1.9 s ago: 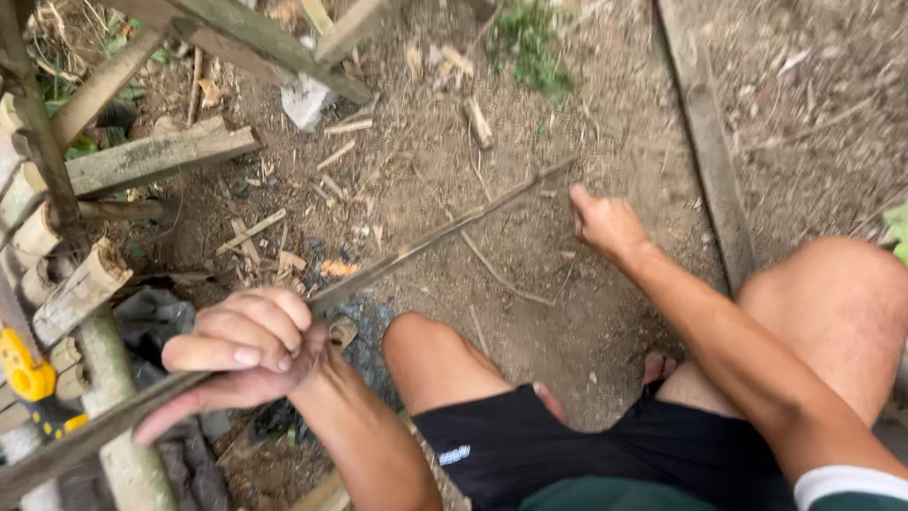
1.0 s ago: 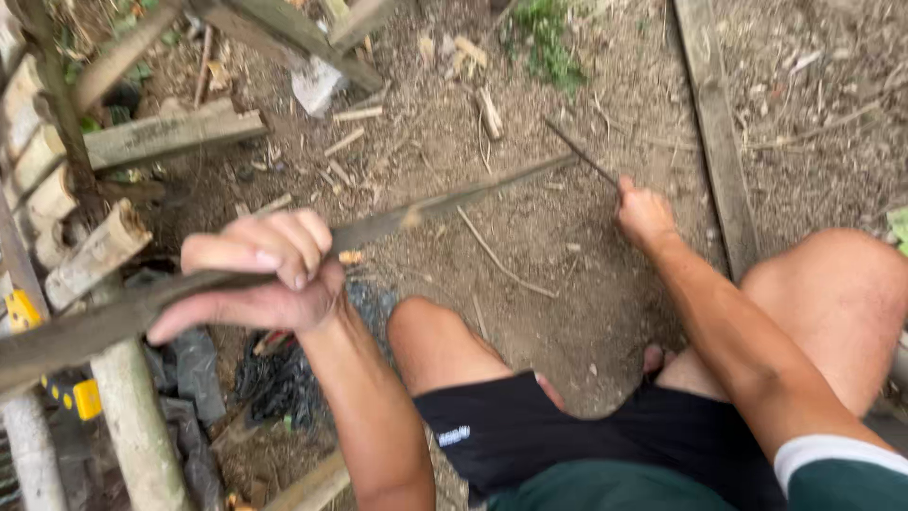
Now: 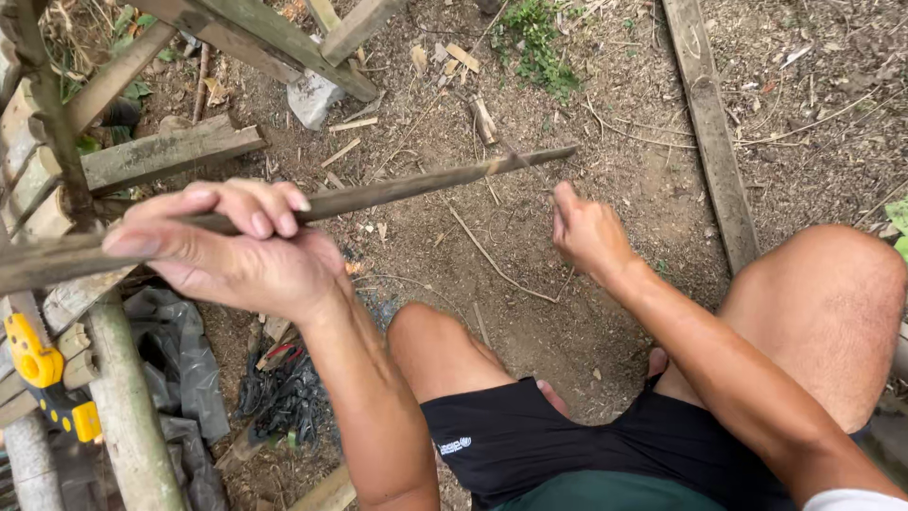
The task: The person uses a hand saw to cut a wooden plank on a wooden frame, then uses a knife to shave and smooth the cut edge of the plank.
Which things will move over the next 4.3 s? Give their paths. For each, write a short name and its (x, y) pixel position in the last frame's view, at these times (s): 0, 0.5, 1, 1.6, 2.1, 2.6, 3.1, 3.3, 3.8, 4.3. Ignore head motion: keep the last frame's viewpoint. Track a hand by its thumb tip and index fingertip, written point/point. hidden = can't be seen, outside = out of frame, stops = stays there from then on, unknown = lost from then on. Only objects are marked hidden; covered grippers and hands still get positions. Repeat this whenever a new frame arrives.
long weathered bamboo slat: (333, 203) (343, 209) (337, 202) (317, 200) (323, 172) (321, 193) (320, 196) (310, 175) (315, 195) (317, 210)
long-bladed machete knife: (528, 166) (543, 148) (540, 134) (578, 156) (513, 168) (524, 155) (538, 151) (501, 117) (528, 130) (510, 135)
left hand: (137, 257)/(205, 207) (137, 286)/(217, 230) (133, 295)/(204, 225) (98, 261)/(178, 212) (136, 182)/(216, 153) (119, 199)/(207, 160) (118, 230)/(212, 178) (122, 241)/(209, 184) (136, 252)/(220, 197) (119, 249)/(198, 188)
right hand: (558, 206)/(561, 210) (573, 202)/(578, 195) (597, 195)/(597, 190) (613, 211)/(615, 202) (543, 199)/(550, 198) (547, 192)/(546, 211) (548, 182)/(546, 200) (537, 192)/(535, 213) (546, 182)/(544, 201) (536, 184)/(535, 204)

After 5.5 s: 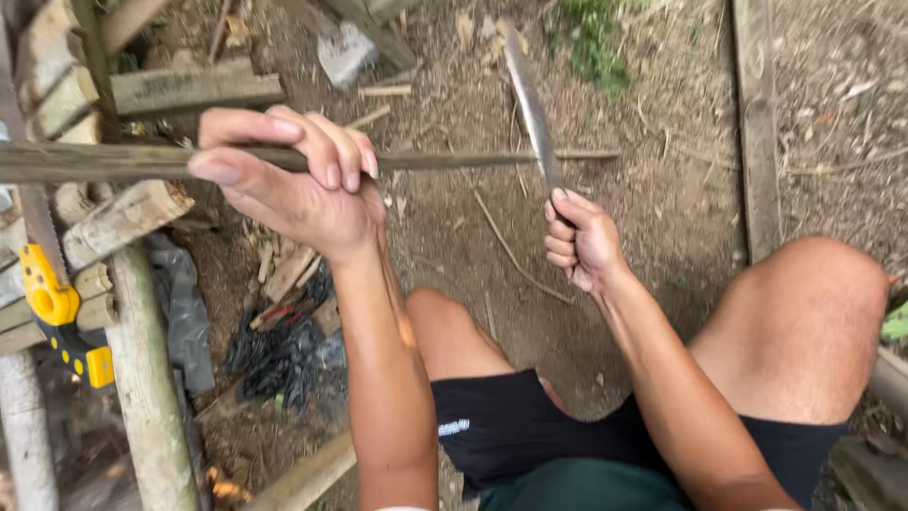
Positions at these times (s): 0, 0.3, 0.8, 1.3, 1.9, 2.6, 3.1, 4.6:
long weathered bamboo slat: (390, 162) (397, 176) (392, 181) (387, 210) (266, 57) (520, 155) (592, 238) (663, 322)
long-bladed machete knife: (536, 125) (530, 142) (505, 137) (547, 142) (645, 131) (833, 152) (726, 217) (585, 370)
left hand: (221, 194)/(299, 154) (242, 184)/(309, 152) (263, 200)/(324, 166) (276, 167)/(330, 162) (311, 21)/(330, 56) (546, 178)/(537, 150) (611, 257)/(593, 246) (568, 419)/(560, 418)
right hand: (558, 206)/(558, 228) (549, 210)/(548, 231) (533, 226)/(528, 251) (569, 224)/(555, 249) (636, 220)/(618, 227) (805, 238)/(783, 245) (748, 300)/(749, 305) (622, 400)/(639, 401)

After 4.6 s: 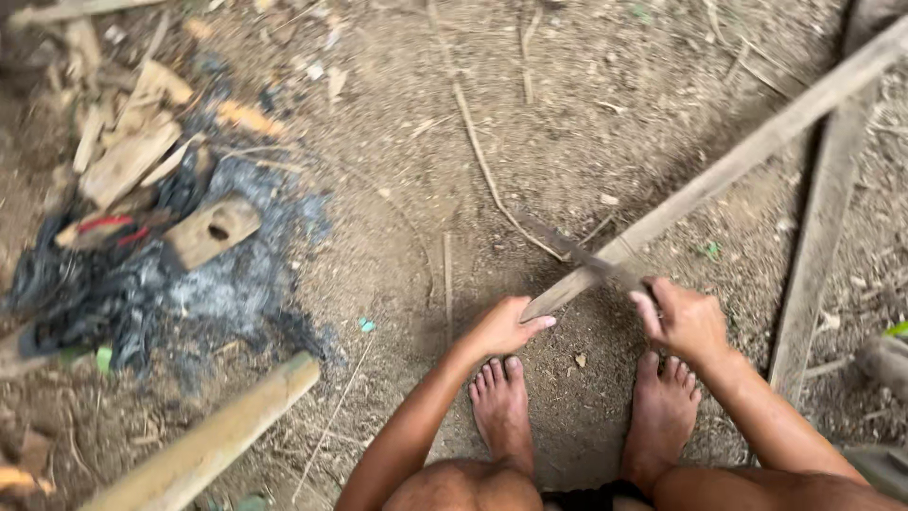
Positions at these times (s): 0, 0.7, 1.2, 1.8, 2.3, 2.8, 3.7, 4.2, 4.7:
long weathered bamboo slat: (702, 189) (768, 155) (873, 118) (856, 98) (907, 86) outside (866, 68) (823, 96) (744, 83)
long-bladed machete knife: (585, 258) (693, 186) outside (745, 147) (858, 114) (875, 109) (718, 168) outside (607, 221)
left hand: (556, 323)/(541, 324) (635, 283)/(620, 298) (664, 264)/(659, 282) (663, 252)/(655, 270) (664, 264)/(654, 276) (663, 260)/(653, 275) (641, 259)/(628, 266) (574, 271)/(564, 266) (527, 297)/(516, 264)
right hand: (635, 294)/(654, 295) (746, 269)/(775, 268) outside (887, 205)/(907, 194) outside outside (895, 191)/outside outside (683, 255)/(693, 245)

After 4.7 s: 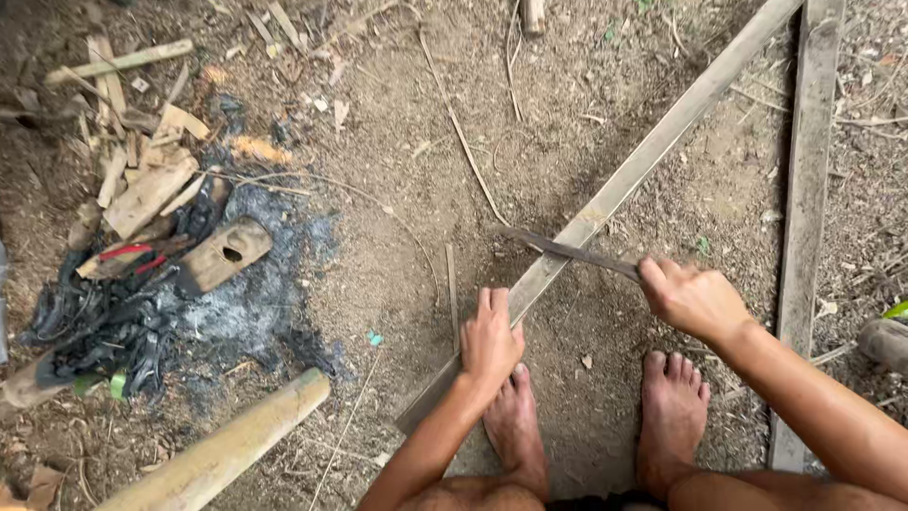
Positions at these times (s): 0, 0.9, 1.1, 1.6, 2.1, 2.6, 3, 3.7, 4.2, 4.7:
long weathered bamboo slat: (667, 135) (669, 123) (657, 130) (654, 123) (642, 130) (642, 136) (644, 149) (635, 135) (635, 133) (631, 143)
long-bladed machete knife: (582, 255) (667, 143) (688, 103) (671, 130) (663, 126) (731, 59) (685, 113) (592, 186) (652, 94) (661, 94)
left hand: (518, 329)/(505, 298) (492, 353)/(479, 313) (489, 358)/(475, 321) (475, 371)/(465, 333) (461, 371)/(453, 332) (456, 377)/(446, 338) (478, 366)/(465, 326) (481, 357)/(472, 310) (475, 368)/(461, 321) (474, 382)/(461, 326)
right hand: (651, 279)/(658, 270) (735, 199)/(753, 194) (754, 161)/(772, 151) (761, 136)/(774, 109) (771, 120)/(760, 114) (809, 69)/(828, 88) (747, 117)/(759, 116) (686, 171)/(696, 169) (716, 130)/(733, 113) (743, 114)/(761, 108)

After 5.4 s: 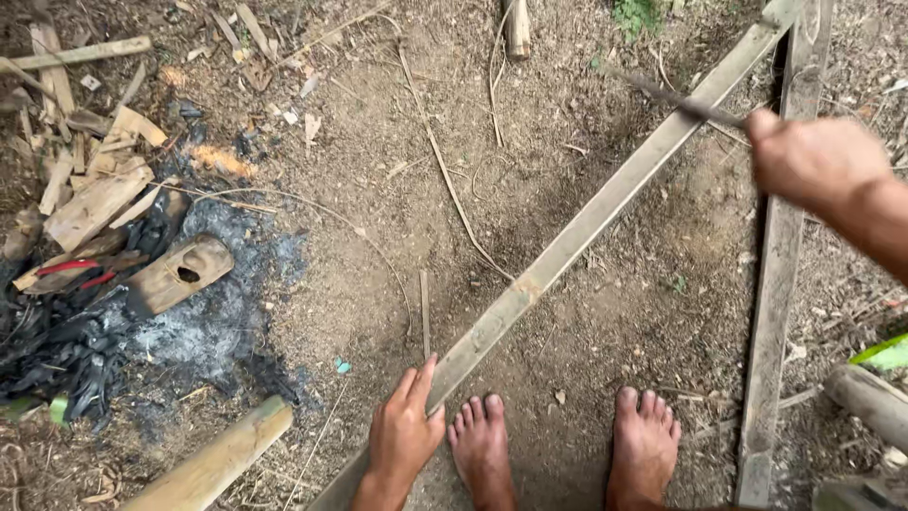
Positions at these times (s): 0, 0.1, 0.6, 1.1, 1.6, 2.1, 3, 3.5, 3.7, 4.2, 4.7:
long weathered bamboo slat: (631, 175) (628, 178) (629, 180) (634, 182) (602, 215) (604, 198) (601, 208) (601, 215) (603, 197) (591, 200) (589, 207)
long-bladed machete knife: (695, 108) (616, 191) (732, 95) (774, 47) (735, 134) (715, 117) (669, 139) (665, 142) (737, 98) (739, 97) (708, 117)
left hand: (434, 412)/(424, 358) (433, 411)/(424, 354) (422, 424)/(418, 370) (420, 420)/(415, 370) (395, 392)/(367, 359) (464, 348)/(424, 327) (455, 343)/(429, 330) (452, 343)/(426, 329) (450, 345)/(427, 322) (444, 352)/(429, 315) (441, 347)/(426, 312)
right hand: (759, 155)/(783, 132) (764, 166)/(763, 129) (792, 137)/(808, 114) (796, 116)/(819, 126) (761, 180)/(749, 198) (737, 171)/(725, 190) (702, 177)/(696, 193) (701, 179)/(696, 197) (729, 161)/(719, 185) (710, 180)/(699, 197) (709, 182)/(696, 199)

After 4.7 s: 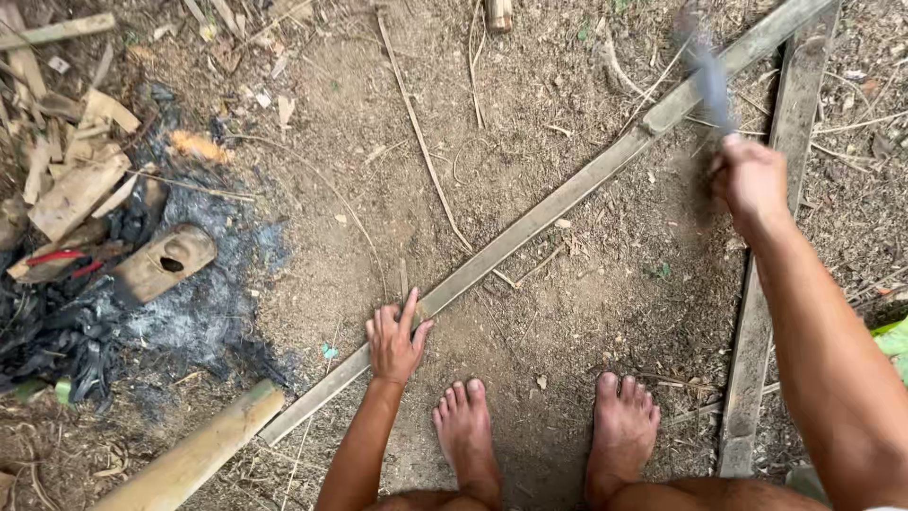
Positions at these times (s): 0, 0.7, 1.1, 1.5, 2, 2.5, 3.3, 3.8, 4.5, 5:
long weathered bamboo slat: (582, 183) (576, 201) (581, 180) (573, 206) (572, 204) (574, 189) (575, 201) (604, 203) (608, 196) (611, 200)
long-bladed machete knife: (711, 85) (646, 130) (668, 89) (640, 141) (640, 132) (678, 107) (604, 180) (575, 201) (600, 192) (736, 115)
left hand: (429, 327)/(413, 293) (431, 323)/(416, 289) (431, 324)/(414, 291) (428, 326)/(412, 292) (430, 327)/(414, 292) (430, 331)/(413, 297) (424, 332)/(415, 322) (445, 374)/(430, 361) (434, 390)/(421, 388) (421, 380)/(408, 368)
right hand: (708, 159)/(694, 177) (681, 169)/(677, 181) (679, 163)/(675, 175) (675, 168)/(679, 169) (674, 173)/(674, 192) (687, 183)/(676, 194) (659, 216)/(668, 217) (664, 230)/(663, 216) (713, 179)/(723, 169) (801, 136)/(811, 142)

